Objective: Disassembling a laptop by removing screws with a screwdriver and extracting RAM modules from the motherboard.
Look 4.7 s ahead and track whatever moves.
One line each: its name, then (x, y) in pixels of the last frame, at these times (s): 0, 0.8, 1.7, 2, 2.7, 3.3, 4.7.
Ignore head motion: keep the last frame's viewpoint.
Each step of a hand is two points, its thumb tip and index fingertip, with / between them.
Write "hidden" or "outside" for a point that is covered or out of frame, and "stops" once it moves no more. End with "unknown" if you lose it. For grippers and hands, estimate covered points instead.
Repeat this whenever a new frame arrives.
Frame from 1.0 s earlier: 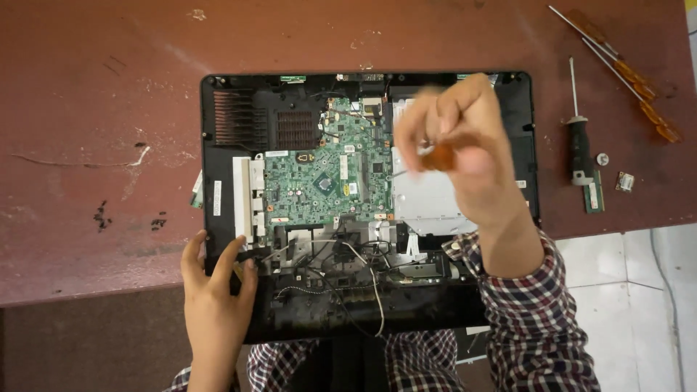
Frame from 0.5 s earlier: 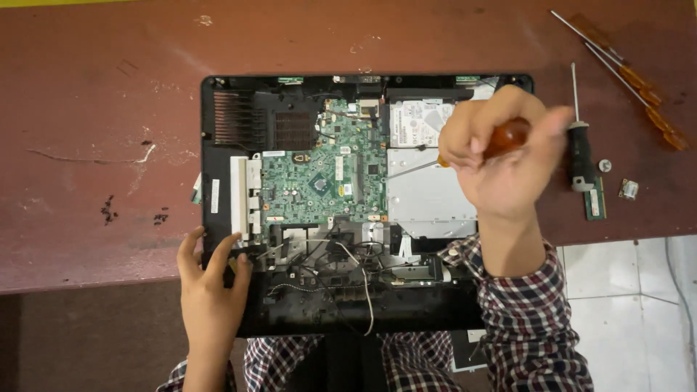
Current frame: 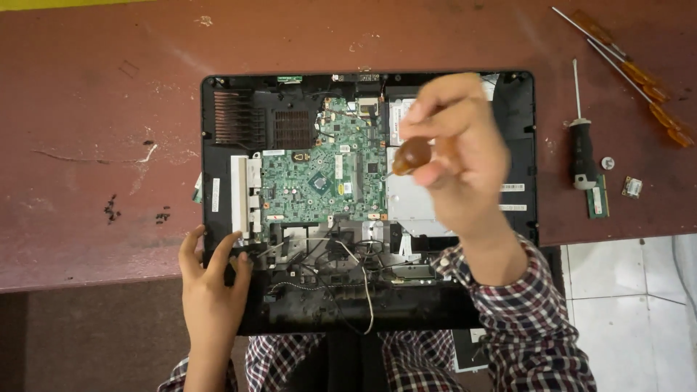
orange-handled screwdriver: (412, 157) (450, 160) (432, 147) (425, 143) (433, 127) (428, 125) (440, 140)
left hand: (242, 257)/(239, 238) (240, 256)/(239, 239) (238, 254)/(239, 238) (238, 254)/(239, 238) (361, 186)/(370, 160) (402, 175)/(397, 166) (390, 163)/(399, 168)
right hand: (428, 171)/(405, 146) (510, 132)/(438, 158) (478, 123)/(410, 156) (446, 148)/(427, 133) (480, 100)/(414, 120) (417, 145)/(437, 99) (446, 182)/(448, 113)

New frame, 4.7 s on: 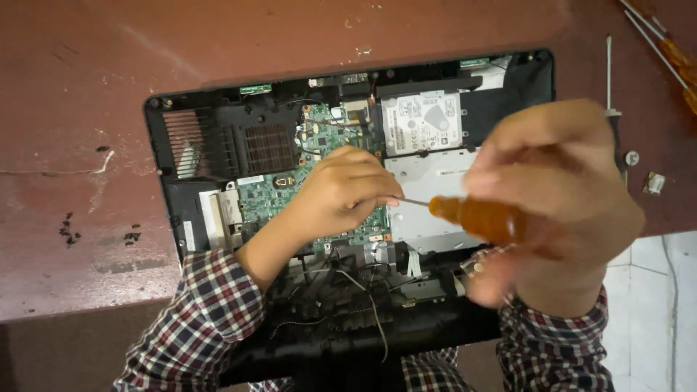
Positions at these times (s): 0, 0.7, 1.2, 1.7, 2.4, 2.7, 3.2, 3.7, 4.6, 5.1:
orange-handled screwdriver: (468, 213) (454, 189) (447, 203) (454, 188) (509, 151) (627, 198) hidden hidden hidden hidden
small green circuit board with white ribbon cable: (161, 229) (161, 229) (161, 229) (161, 229) (161, 229) (161, 229) (161, 229) (161, 229) (155, 194) (217, 278)
left hand: (389, 192)/(400, 198) (375, 186)/(399, 200) (385, 193)/(398, 198) (398, 205)/(390, 193) (377, 201)/(372, 191) (381, 198)/(372, 191) (214, 139)/(232, 152) (58, 184)/(65, 176) (154, 223)/(127, 212) (191, 317)/(170, 310)
right hand: (480, 270)/(478, 178) (490, 224)/(490, 165) (471, 237)/(486, 197) (446, 217)/(489, 191) (534, 163)/(621, 112) (582, 160)/(574, 145) (410, 128)/(406, 81) (420, 110)/(402, 76) (435, 113)/(416, 80) (414, 237)/(428, 226)

